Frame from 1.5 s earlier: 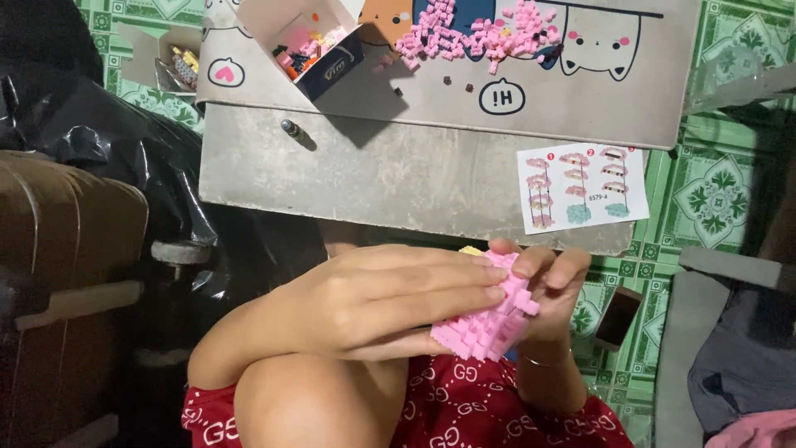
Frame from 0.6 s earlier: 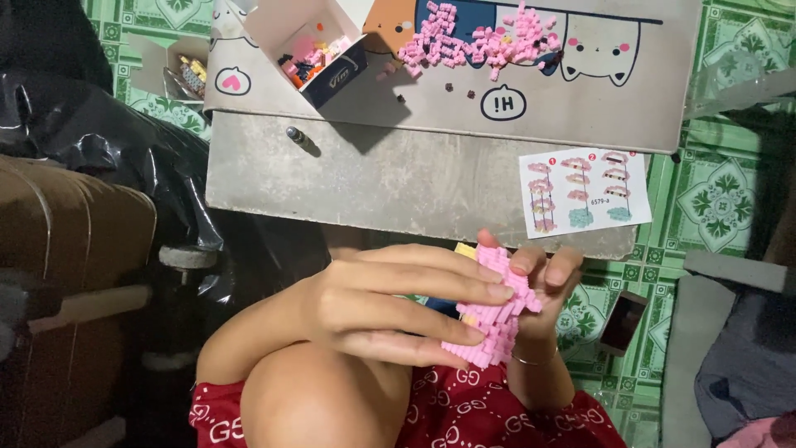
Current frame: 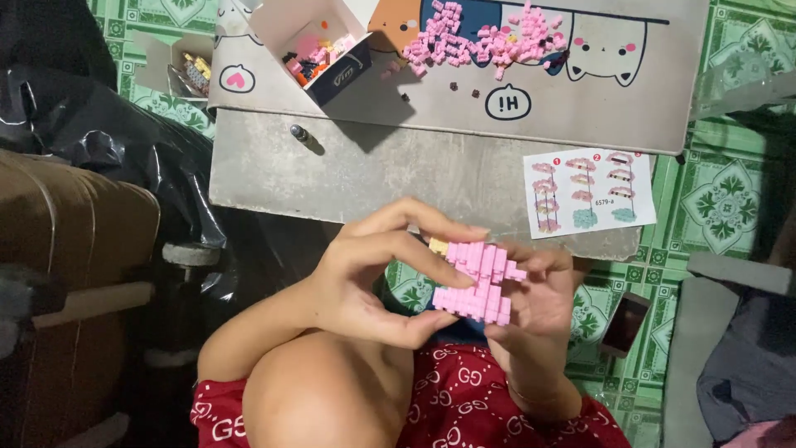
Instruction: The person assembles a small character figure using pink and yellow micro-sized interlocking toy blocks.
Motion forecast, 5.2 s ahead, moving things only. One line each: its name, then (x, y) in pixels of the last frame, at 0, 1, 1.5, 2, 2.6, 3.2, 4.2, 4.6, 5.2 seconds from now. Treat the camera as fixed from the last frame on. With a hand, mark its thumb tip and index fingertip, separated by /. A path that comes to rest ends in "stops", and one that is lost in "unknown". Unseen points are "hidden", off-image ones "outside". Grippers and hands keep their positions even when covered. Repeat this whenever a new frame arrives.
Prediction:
pink and yellow block figure: (475, 281) (473, 323) (474, 325) (474, 332) (469, 339) (470, 337) (474, 338) (477, 338) (483, 346)
left hand: (455, 321)/(458, 279) (447, 344)/(466, 291) (448, 347)/(463, 301) (447, 355)/(461, 314) (444, 355)/(448, 314) (446, 353)/(452, 309) (445, 349)/(445, 323) (450, 352)/(466, 306) (456, 358)/(468, 317)
right hand: (491, 327)/(530, 272) (492, 324)/(497, 296) (513, 348)/(502, 319) (476, 329)/(474, 310) (459, 345)/(472, 313) (448, 343)/(466, 308) (485, 354)/(476, 316) (483, 339)/(490, 319) (499, 349)/(484, 320)

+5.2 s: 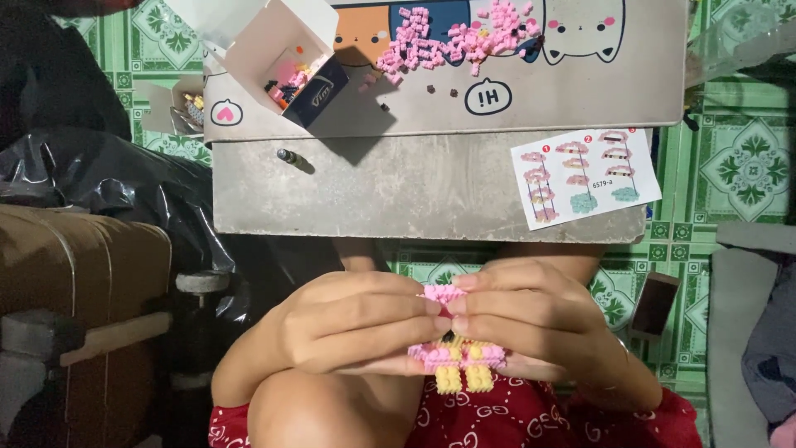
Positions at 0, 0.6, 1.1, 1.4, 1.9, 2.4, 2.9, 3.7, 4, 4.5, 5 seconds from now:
pink and yellow block figure: (458, 346) (495, 311) (491, 355) (488, 364) (482, 369) (473, 356) (470, 367) (446, 332) (445, 334) (450, 334) (453, 339)
left hand: (432, 360)/(437, 319) (439, 343)/(470, 323) (440, 373)/(476, 339) (433, 374)/(479, 367) (438, 379)/(484, 364) (426, 373)/(454, 338) (420, 373)/(450, 346) (409, 349)/(411, 288) (408, 358)/(405, 292) (413, 358)/(406, 297) (413, 365)/(409, 304)
right hand: (477, 347)/(458, 320) (478, 340)/(441, 310) (489, 356)/(446, 351) (487, 374)/(442, 360) (483, 378)/(452, 359) (506, 363)/(429, 325) (500, 379)/(437, 330) (497, 359)/(513, 331) (499, 364)/(515, 343) (472, 388)/(519, 334) (477, 374)/(513, 341)

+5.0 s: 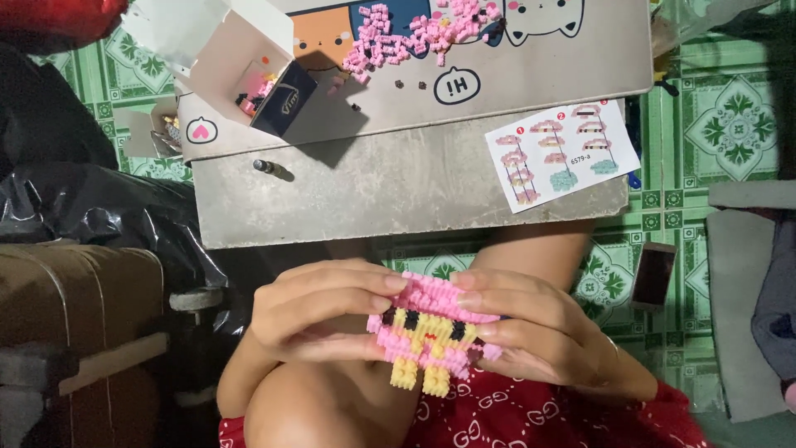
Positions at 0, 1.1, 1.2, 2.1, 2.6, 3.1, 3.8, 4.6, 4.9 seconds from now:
pink and yellow block figure: (430, 331) (431, 312) (428, 307) (428, 319) (430, 319) (410, 246) (340, 154) (316, 151) (300, 160)
left hand: (393, 361)/(383, 301) (417, 308)/(438, 270) (415, 304)/(439, 271) (415, 315)/(446, 287) (422, 316)/(440, 282) (394, 277)/(398, 224) (339, 177)/(338, 143) (318, 168)/(304, 131) (408, 195)/(425, 171)
right hand: (461, 363)/(488, 327) (432, 367)/(446, 336) (430, 362)/(441, 327) (420, 369)/(456, 335) (434, 369)/(452, 346) (433, 276)/(451, 214) (447, 233)/(445, 205) (438, 215)/(435, 191) (464, 114)/(464, 100)

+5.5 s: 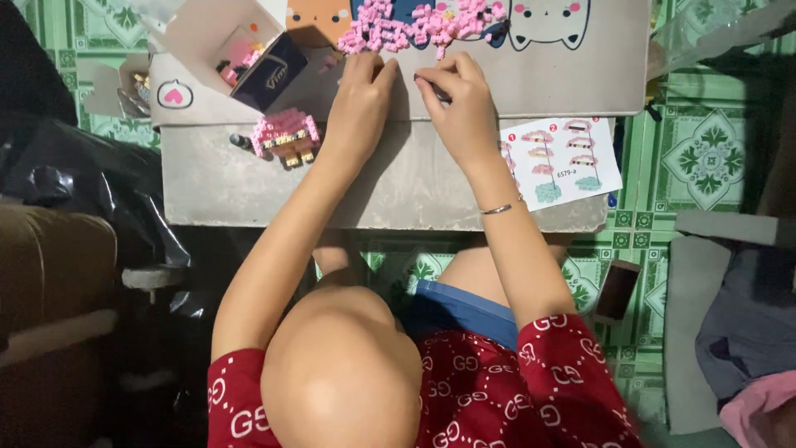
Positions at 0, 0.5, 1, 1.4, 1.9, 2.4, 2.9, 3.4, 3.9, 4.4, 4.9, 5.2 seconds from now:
paper instruction sheet: (560, 162) (560, 162) (560, 162) (560, 162) (560, 162) (560, 162) (560, 162) (598, 195) (450, 362) (431, 368) stops
tiny dark brown block: (417, 77) (408, 83) (407, 87) (407, 86) (408, 85) (412, 84) (412, 85) (408, 87) stops
left hand: (380, 82)/(386, 68) (406, 90)/(408, 82) (406, 88)/(410, 81) (406, 89)/(408, 82) (407, 89)/(411, 83) (409, 88)/(409, 84) (407, 87)/(405, 86) stops
right hand: (420, 80)/(417, 74) (415, 82)/(412, 76) (414, 86)/(412, 82) (414, 87)/(410, 83) (414, 87)/(412, 84) (415, 87)/(417, 87) (419, 103)/(420, 91) (629, 197)/(649, 191) (477, 368)/(502, 346) (453, 374)/(468, 357) (456, 367)/(451, 363) (452, 370)/(444, 361)

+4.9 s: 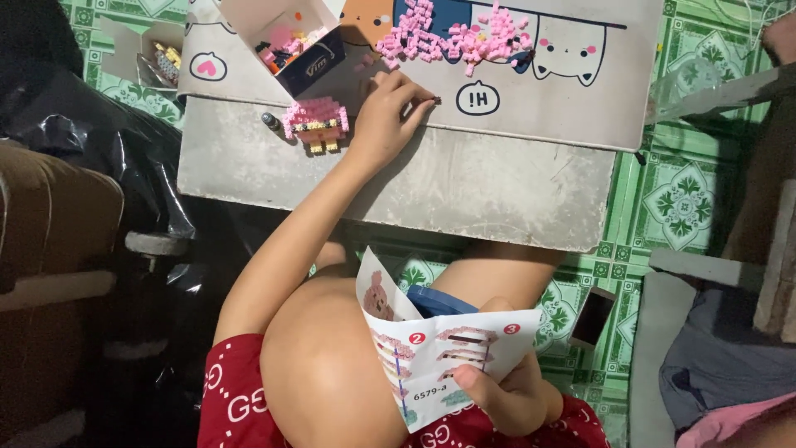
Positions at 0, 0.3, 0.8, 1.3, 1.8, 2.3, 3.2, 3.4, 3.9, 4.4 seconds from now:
paper instruction sheet: (445, 353) (444, 354) (505, 263) (550, 189) (560, 186) (547, 191) (530, 176) stops
tiny dark brown block: (437, 100) (436, 100) (435, 101) (438, 99) (435, 99) hidden hidden hidden hidden (437, 126)
left hand: (433, 103)/(431, 101) (432, 103)/(430, 102) (432, 103)/(430, 102) (434, 102)/(432, 100) (431, 101)/(429, 101) (455, 125)/(445, 117) (425, 103)/(422, 83) (435, 113)/(436, 90) (437, 100)/(436, 93) (434, 127)/(433, 121)
right hand: (465, 362)/(460, 358) (462, 364)/(454, 355) (546, 253)/(569, 205) (502, 204)/(542, 165) (515, 207)/(550, 165) (485, 200)/(504, 158) (500, 164)/(518, 135) (563, 115)/(558, 115) (527, 63)/(523, 54) (462, 106)/(458, 98)

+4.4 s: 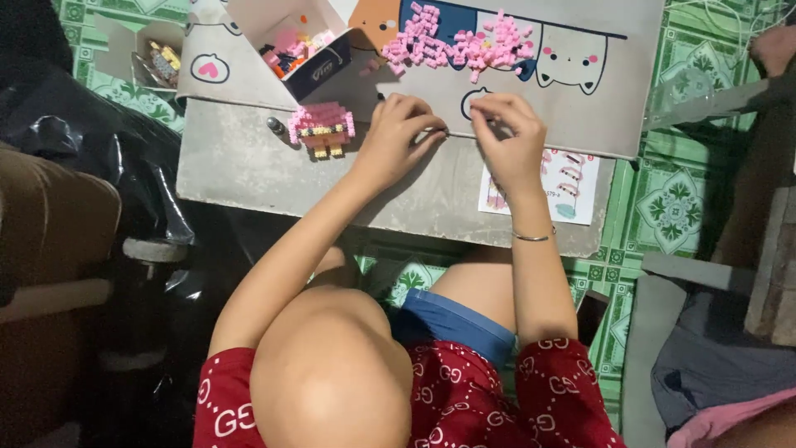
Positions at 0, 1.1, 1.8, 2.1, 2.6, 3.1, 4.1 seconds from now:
right hand: (472, 112)/(469, 104) (448, 124)/(447, 123) (450, 125)/(447, 124) (450, 123)/(447, 119) (457, 117)/(425, 96) (472, 110)/(469, 98) (466, 108)/(464, 99)

